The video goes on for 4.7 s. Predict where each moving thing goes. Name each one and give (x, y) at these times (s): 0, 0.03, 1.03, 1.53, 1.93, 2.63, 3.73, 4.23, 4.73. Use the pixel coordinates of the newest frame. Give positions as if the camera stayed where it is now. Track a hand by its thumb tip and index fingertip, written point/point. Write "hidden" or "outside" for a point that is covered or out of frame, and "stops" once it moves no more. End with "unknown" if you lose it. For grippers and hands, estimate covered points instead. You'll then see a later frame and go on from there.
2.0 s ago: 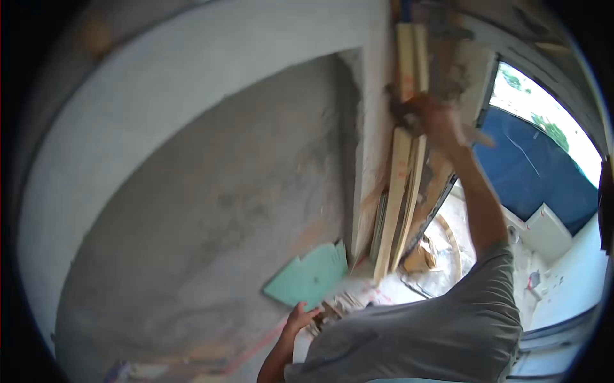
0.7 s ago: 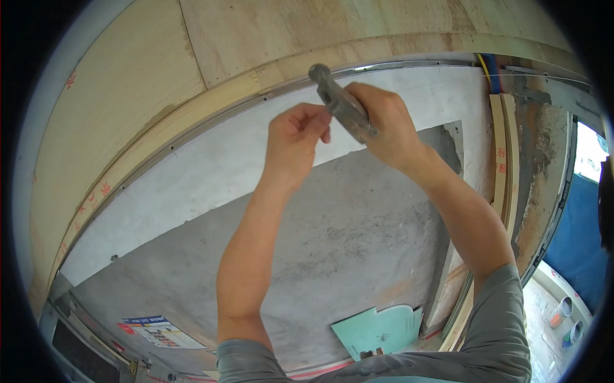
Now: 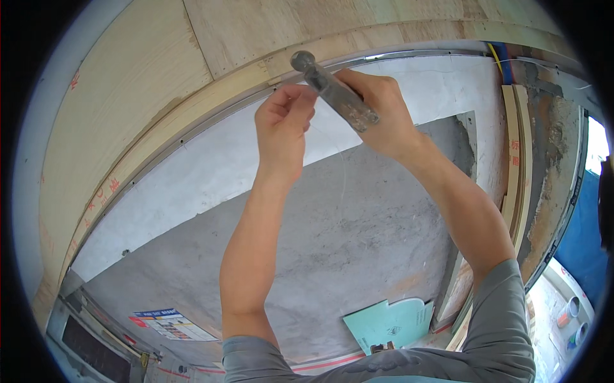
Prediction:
claw hammer with wooden handle: (341, 96) (343, 94) (387, 97) (392, 96) (391, 103) (422, 145) (468, 202) (447, 170) (435, 167)
thin white string: (318, 91) (318, 91) (333, 118) (349, 104) (351, 109) (395, 153) (442, 216) (418, 184) (406, 177)
small metal nail: hidden hidden hidden (345, 99) (348, 108) hidden (410, 219) (416, 182) (403, 175)
left hand: (310, 96)/(315, 99) (307, 96)/(312, 99) (320, 114)/(323, 111) (343, 101)/(345, 107) (342, 105)/(345, 113) (320, 193)/(322, 193) (404, 212)/(411, 212) (414, 186)/(417, 185) (401, 178)/(404, 173)
right hand: (342, 100)/(336, 90) (343, 100)/(338, 91) (358, 100)/(362, 97) (358, 108)/(358, 109) (359, 110)/(358, 111) (402, 160)/(404, 156) (451, 213)/(452, 208) (426, 179)/(427, 178) (410, 177)/(413, 177)

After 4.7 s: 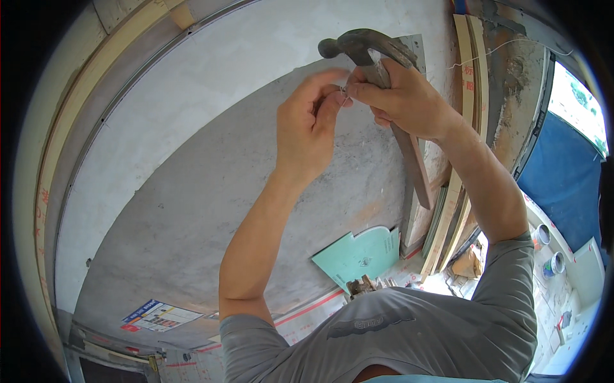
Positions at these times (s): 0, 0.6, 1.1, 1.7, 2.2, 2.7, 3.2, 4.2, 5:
claw hammer with wooden handle: (380, 77) (384, 62) (319, 60) (405, 70) (409, 82) (338, 83) (334, 70) (292, 70) (292, 52)
thin white string: (345, 92) (313, 72) (274, 56) (216, 55) (203, 38) (206, 37) (202, 45) stops
small metal nail: (342, 90) (291, 66) (269, 48) (228, 9) outside stops
left hand: (339, 93)/(342, 88) (287, 73)/(290, 68) (266, 58)/(262, 50) (231, 15)/(236, 17) (222, 1)/(222, 4) (224, 2)/(229, 1) (220, 4)/(227, 3) (220, 2)/(223, 3) (217, 1)/(218, 3)
right hand: (350, 89)/(354, 91) (348, 76)/(351, 75) (283, 76)/(289, 67) (354, 71)/(354, 41) (382, 82)/(377, 68) (342, 102)/(338, 70) (334, 89)/(332, 61) (300, 85)/(303, 50) (298, 66)/(305, 33)

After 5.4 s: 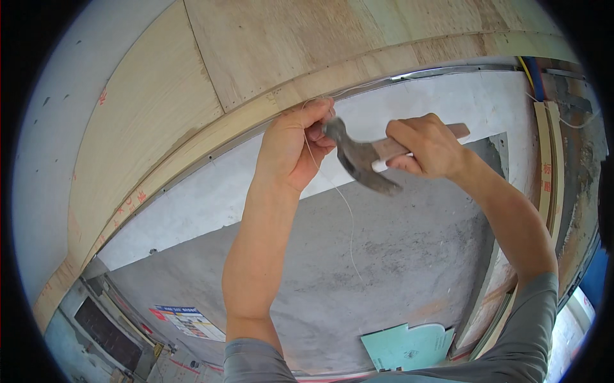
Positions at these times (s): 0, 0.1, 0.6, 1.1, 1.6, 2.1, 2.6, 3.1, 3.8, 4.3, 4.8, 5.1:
claw hammer with wooden handle: (384, 150) (385, 182) (389, 165) (386, 142) (422, 223) (434, 237) (427, 273) (403, 300) (372, 326) (358, 318) (319, 244) (320, 207)
thin white string: (308, 142) (304, 142) (307, 142) (308, 146) (316, 123) (301, 130) (266, 127) (237, 115) (240, 90) (237, 89) (235, 91) (234, 85)
left hand: (326, 101)/(326, 104) (324, 102)/(324, 103) (325, 98)/(327, 100) (326, 96)/(327, 99) (322, 101)/(327, 105) (298, 109)/(312, 113) (268, 128)/(268, 135) (246, 121)/(236, 150) (244, 108)/(216, 142) (241, 107)/(212, 138) (239, 108)/(211, 137) (236, 107)/(209, 135)
right hand: (385, 171)/(397, 140) (388, 190)/(397, 157) (391, 168)/(399, 141) (390, 160)/(403, 135) (420, 237)/(433, 215) (433, 251)/(443, 234) (429, 280)/(434, 274) (405, 303)/(407, 302) (376, 327)/(378, 330) (362, 319)/(362, 318) (326, 256)/(316, 219) (318, 233)/(313, 186)

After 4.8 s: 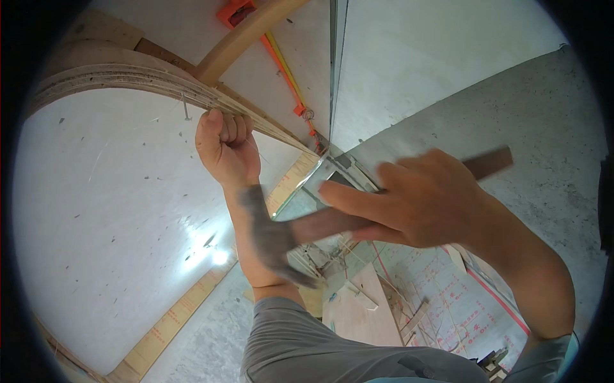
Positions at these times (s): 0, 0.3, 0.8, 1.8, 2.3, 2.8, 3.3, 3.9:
claw hammer with wooden handle: (326, 223) (251, 212) (266, 166) (341, 215) (347, 207) (370, 215) (395, 203) (261, 161)
thin white string: (200, 105) (193, 107) (189, 109) (186, 109) (202, 100) (193, 108) stops
left hand: (211, 112)/(216, 143) (208, 115)/(213, 146) (205, 115)/(213, 145) (206, 119)/(213, 147) (230, 107)/(239, 137) (210, 119)/(218, 148) unknown
right hand: (362, 232)/(336, 187) (303, 218)/(266, 174) (306, 190)/(272, 143) (369, 226)/(356, 189) (371, 225)/(356, 181) (394, 233)/(376, 187) (413, 223)/(397, 178) (313, 178)/(276, 135)

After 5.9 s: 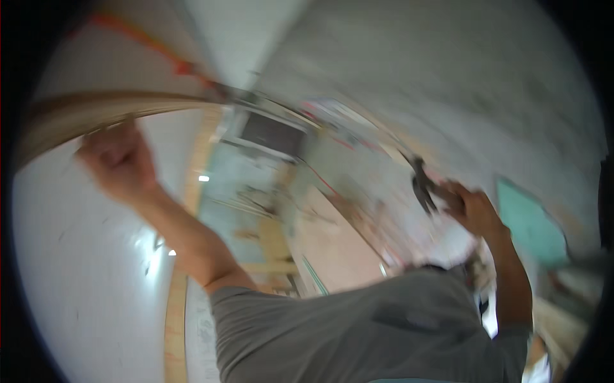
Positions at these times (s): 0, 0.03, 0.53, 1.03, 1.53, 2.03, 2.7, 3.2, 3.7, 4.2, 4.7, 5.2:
claw hammer with wooden handle: (430, 187) (439, 191) (458, 229) (498, 291) (499, 250) (464, 186) (442, 294) (536, 262) (504, 333) (431, 223) (408, 173) (355, 153)
spool of white string: hidden hidden (456, 273) (470, 284) (468, 287) (451, 242) (436, 206) (434, 251) (401, 177) (408, 186) (396, 173) (358, 143)
thin white string: hidden hidden hidden hidden hidden hidden hidden hidden (364, 188) (445, 197) (395, 211) (285, 140)
left hand: (90, 126)/(112, 140) (90, 142)/(114, 155) (449, 186)/(462, 176) (463, 282)/(467, 262) (462, 284)/(466, 270) (442, 231)/(448, 237) (428, 197)/(437, 210) (412, 233)/(423, 242) (376, 169)/(388, 176) (390, 181)/(402, 187) (376, 169)/(393, 178) (344, 139)/(357, 143)
right hand: (442, 207)/(444, 180) (445, 212)/(449, 189) (451, 249)/(455, 246) (486, 290)/(488, 297) (488, 253)/(491, 259) (448, 187)/(455, 192) (464, 257)/(464, 255) (528, 230)/(557, 206) (503, 319)/(504, 325) (421, 238)/(420, 236) (403, 176)/(405, 167) (351, 159)/(354, 158)

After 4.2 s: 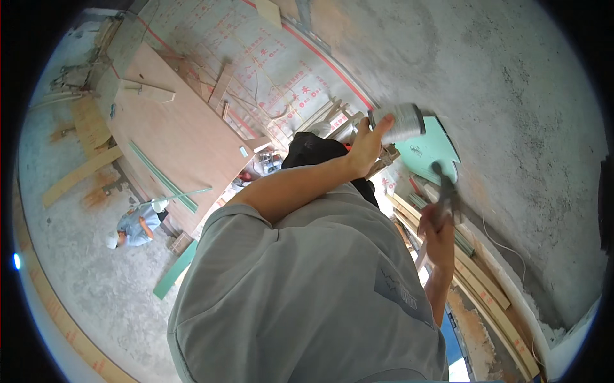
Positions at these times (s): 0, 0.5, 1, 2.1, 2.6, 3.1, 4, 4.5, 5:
claw hammer with wooden handle: (441, 211) (437, 137) (351, 43) (379, 16) outside outside outside outside outside
spool of white string: (397, 124) (391, 102) (315, 8) outside outside outside outside outside outside
thin white string: (501, 245) (472, 252) (572, 273) (406, 10) hidden outside hidden hidden hidden
left hand: (387, 115)/(387, 120) (378, 91)/(381, 104) outside/(305, 5) outside outside outside outside outside outside
right hand: (424, 220)/(423, 217) (425, 133)/(427, 117) (333, 50)/(334, 47) (377, 26)/(379, 23) outside outside outside outside outside

